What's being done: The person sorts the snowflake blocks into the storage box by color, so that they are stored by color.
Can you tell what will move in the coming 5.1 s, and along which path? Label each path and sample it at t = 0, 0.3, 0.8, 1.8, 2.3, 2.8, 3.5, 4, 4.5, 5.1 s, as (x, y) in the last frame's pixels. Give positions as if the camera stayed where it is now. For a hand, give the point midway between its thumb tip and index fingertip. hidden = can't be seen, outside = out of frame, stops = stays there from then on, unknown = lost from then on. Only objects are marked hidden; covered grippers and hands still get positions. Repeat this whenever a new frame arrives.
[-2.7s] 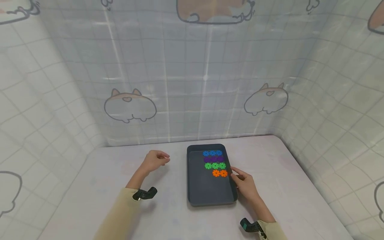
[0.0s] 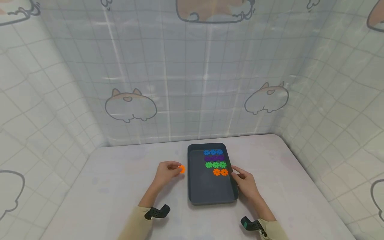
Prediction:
orange snowflake block: (181, 169) (189, 168) (202, 169) (210, 172) stops
left hand: (175, 169) (183, 168) (196, 169) (205, 171) (204, 172) (204, 172) (203, 172) (203, 172) (201, 168) unknown

